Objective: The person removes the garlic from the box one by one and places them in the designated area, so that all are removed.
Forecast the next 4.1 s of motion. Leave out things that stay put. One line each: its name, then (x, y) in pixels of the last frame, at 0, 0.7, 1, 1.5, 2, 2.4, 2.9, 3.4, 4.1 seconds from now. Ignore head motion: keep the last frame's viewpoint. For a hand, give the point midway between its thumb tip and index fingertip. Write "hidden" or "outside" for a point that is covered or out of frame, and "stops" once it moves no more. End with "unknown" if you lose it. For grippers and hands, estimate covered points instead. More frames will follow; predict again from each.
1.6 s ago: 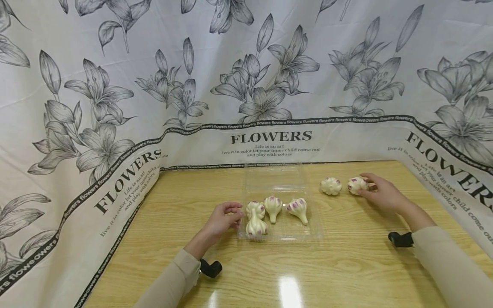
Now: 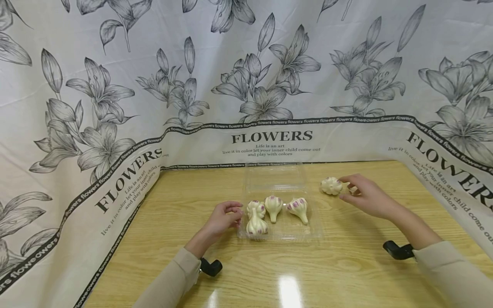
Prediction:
white garlic bulb with purple streaks: (298, 208) (298, 208) (298, 208) (298, 208) (295, 211) (292, 218) stops
right hand: (346, 188) (325, 195) (319, 197) (310, 201) (303, 208) (298, 215) stops

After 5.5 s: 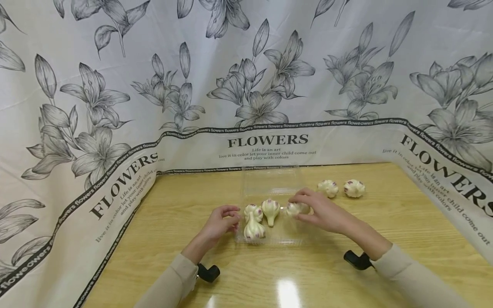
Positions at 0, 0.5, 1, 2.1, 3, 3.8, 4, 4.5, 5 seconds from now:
white garlic bulb with purple streaks: (297, 208) (329, 191) (361, 178) (375, 186) (374, 185) (379, 185) stops
right hand: (299, 208) (330, 192) (361, 177) (376, 180) (377, 184) (385, 181) (385, 180) (371, 181) (349, 187)

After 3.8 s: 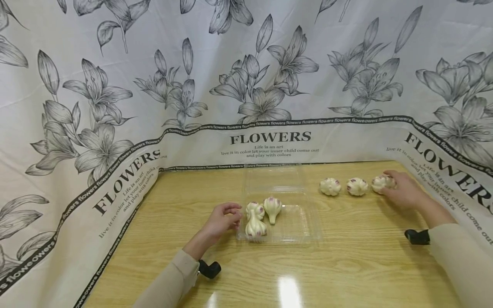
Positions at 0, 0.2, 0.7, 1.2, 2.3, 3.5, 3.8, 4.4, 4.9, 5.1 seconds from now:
right hand: (389, 179) (389, 179) (375, 180) (352, 185) (320, 197) (294, 204) (285, 202) (281, 202) stops

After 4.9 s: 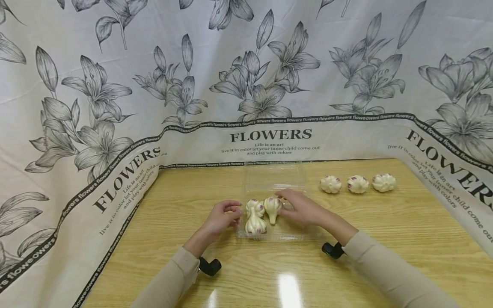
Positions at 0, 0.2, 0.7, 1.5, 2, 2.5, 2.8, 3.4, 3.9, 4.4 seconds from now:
white garlic bulb with purple streaks: (272, 206) (272, 207) (272, 207) (284, 222) stops
right hand: (284, 201) (281, 200) (280, 201) (295, 221) (299, 225) (300, 223) (295, 217) (293, 221) stops

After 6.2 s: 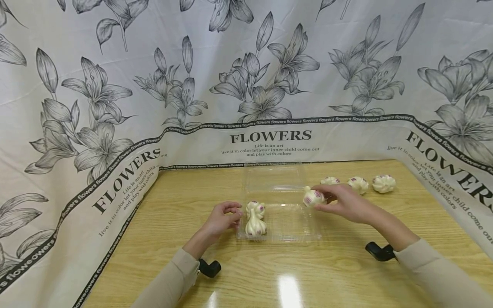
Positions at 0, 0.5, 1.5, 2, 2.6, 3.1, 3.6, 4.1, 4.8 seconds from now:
white garlic bulb with purple streaks: (313, 198) (328, 200) (339, 209) stops
right hand: (319, 198) (334, 200) (345, 206) (345, 206) (349, 201) (333, 200) (310, 204) (296, 208) (280, 207)

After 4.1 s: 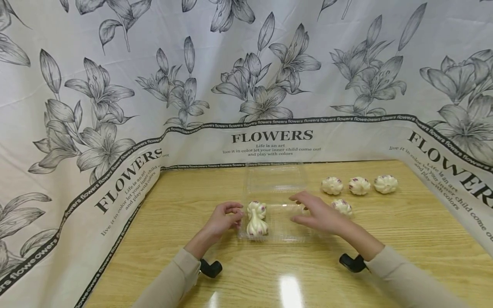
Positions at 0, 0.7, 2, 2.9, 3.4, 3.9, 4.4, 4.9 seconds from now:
white garlic bulb with purple streaks: (257, 210) (257, 210) (256, 209) (275, 210) (282, 214) stops
right hand: (297, 207) (280, 207) (263, 207) (281, 205) (287, 211) (288, 210) (284, 211) (284, 211)

